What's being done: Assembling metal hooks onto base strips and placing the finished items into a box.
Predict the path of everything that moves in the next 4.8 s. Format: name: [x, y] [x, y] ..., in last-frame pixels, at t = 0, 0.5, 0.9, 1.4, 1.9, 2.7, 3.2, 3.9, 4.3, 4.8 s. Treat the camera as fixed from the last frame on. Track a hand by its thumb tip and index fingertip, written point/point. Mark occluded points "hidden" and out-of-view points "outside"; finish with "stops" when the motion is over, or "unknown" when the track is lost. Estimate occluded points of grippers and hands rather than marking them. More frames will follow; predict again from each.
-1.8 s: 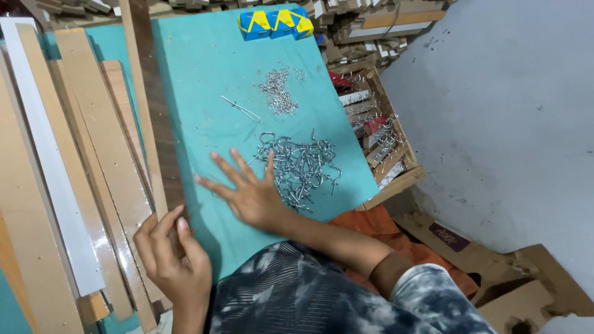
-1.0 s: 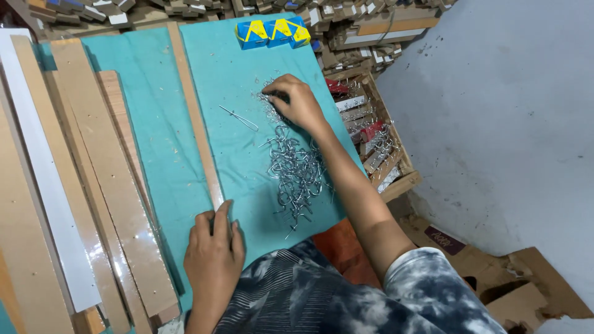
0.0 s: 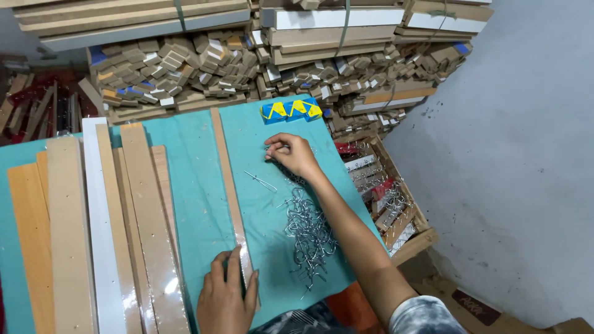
tiny metal screw eye: [266, 148] [219, 130] [216, 134] stops
right hand: [268, 152]/[266, 147] [220, 135]/[221, 132] [217, 134]/[220, 133] [220, 136]/[226, 140] [214, 144]/[221, 134] [217, 138]/[223, 141] [216, 137]/[217, 136] [219, 137]/[214, 133] [217, 135]/[224, 137] [217, 139]/[216, 135]

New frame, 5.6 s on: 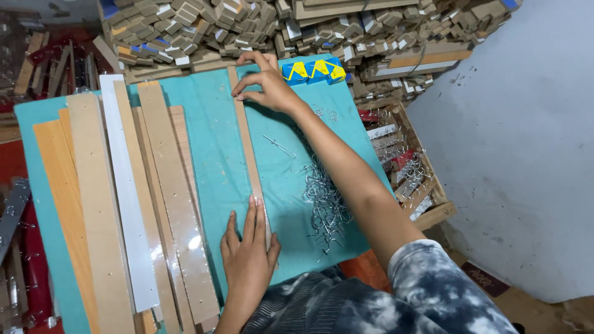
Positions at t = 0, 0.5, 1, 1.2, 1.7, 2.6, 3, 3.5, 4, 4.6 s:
right hand: [234, 100]/[234, 97] [237, 98]/[238, 100] [242, 100]/[238, 96] [240, 97]/[243, 94] [249, 99]/[242, 92] [237, 97]/[236, 96] [234, 99]/[233, 96] [232, 100]/[228, 103] [239, 112]/[251, 126] [265, 181]/[270, 189]

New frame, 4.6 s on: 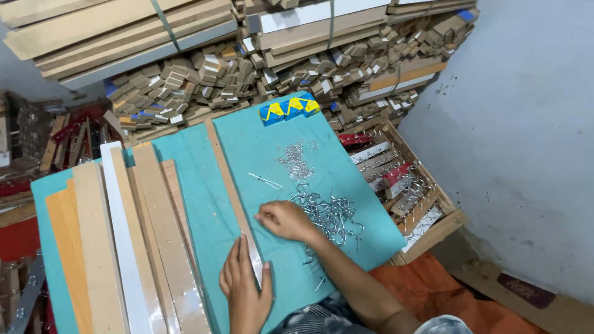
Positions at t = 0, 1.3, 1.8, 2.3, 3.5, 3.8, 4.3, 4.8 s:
tiny metal screw eye: hidden hidden hidden hidden [306, 141] [298, 139] [267, 163] [253, 251]
left hand: [265, 263]/[244, 238] [250, 264]/[241, 242] [250, 263]/[240, 242] [254, 262]/[242, 240] [256, 265]/[244, 241] [256, 266]/[243, 243] [259, 267]/[243, 243] [282, 279]/[243, 244]
right hand: [257, 217]/[263, 224] [255, 219]/[262, 222] [254, 219]/[262, 222] [254, 219]/[261, 221] [307, 143]/[306, 140] [297, 141]/[299, 139] [272, 164]/[268, 163] [254, 252]/[248, 250]

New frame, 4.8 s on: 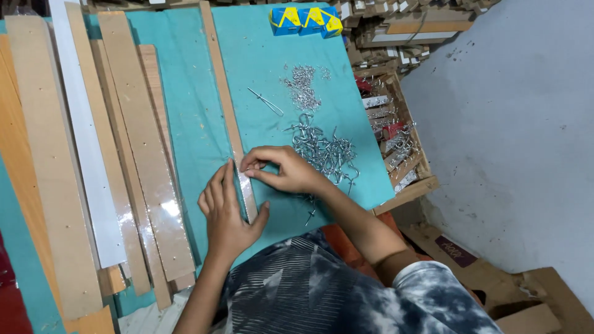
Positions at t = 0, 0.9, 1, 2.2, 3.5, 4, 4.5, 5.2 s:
tiny metal screw eye: [243, 171] [246, 185] stops
right hand: [244, 173]/[237, 169] [245, 187]/[251, 186] [245, 189]/[250, 189] [242, 188]/[252, 188] [248, 190]/[242, 187] [243, 191]/[249, 190] [241, 189]/[248, 188] [241, 188]/[246, 185]

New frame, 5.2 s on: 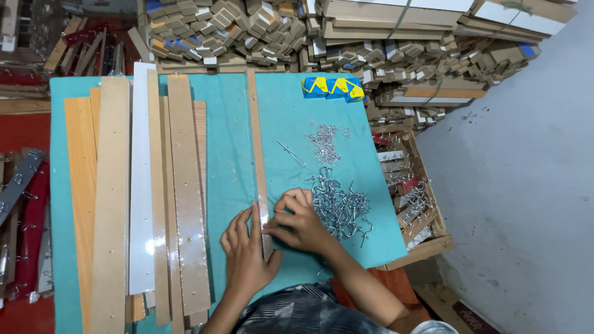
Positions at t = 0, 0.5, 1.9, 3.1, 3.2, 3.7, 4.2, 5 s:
silver metal screw hook: hidden hidden hidden hidden hidden hidden [327, 194] [338, 187]
left hand: [279, 250]/[257, 205] [278, 247]/[256, 205] [277, 248]/[256, 203] [280, 248]/[257, 204] [279, 247]/[257, 204] [272, 246]/[256, 209] [256, 238]/[244, 212] [262, 239]/[253, 213]
right hand: [263, 230]/[268, 228] [269, 230]/[262, 226] [265, 227]/[276, 227] [267, 228]/[262, 225] [265, 228]/[263, 224] [290, 222]/[287, 206] [325, 193]/[328, 190] [338, 191]/[340, 186]

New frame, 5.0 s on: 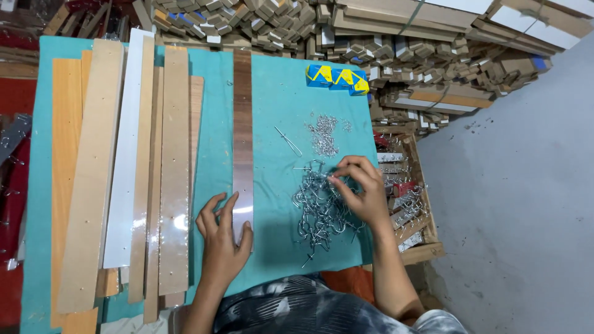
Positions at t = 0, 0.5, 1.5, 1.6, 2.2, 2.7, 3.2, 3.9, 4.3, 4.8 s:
silver metal screw hook: [329, 177] [265, 145] [251, 134] [250, 133] [250, 133] [244, 131] [241, 136] [244, 142] stops
left hand: [246, 224]/[239, 196] [253, 223]/[245, 189] [252, 222]/[244, 190] [251, 221]/[244, 191] [250, 221]/[243, 191] [251, 221]/[243, 190] [249, 223]/[243, 189] [253, 226]/[246, 192] [257, 229]/[247, 191] [247, 214]/[250, 196]
right hand: [329, 181]/[332, 176] [266, 139]/[272, 127] [249, 125]/[253, 125] [247, 124]/[253, 124] [250, 129]/[252, 128] [242, 129]/[245, 125] [239, 140]/[248, 131] [245, 146]/[254, 144] [243, 145]/[250, 142] [243, 148]/[245, 148]

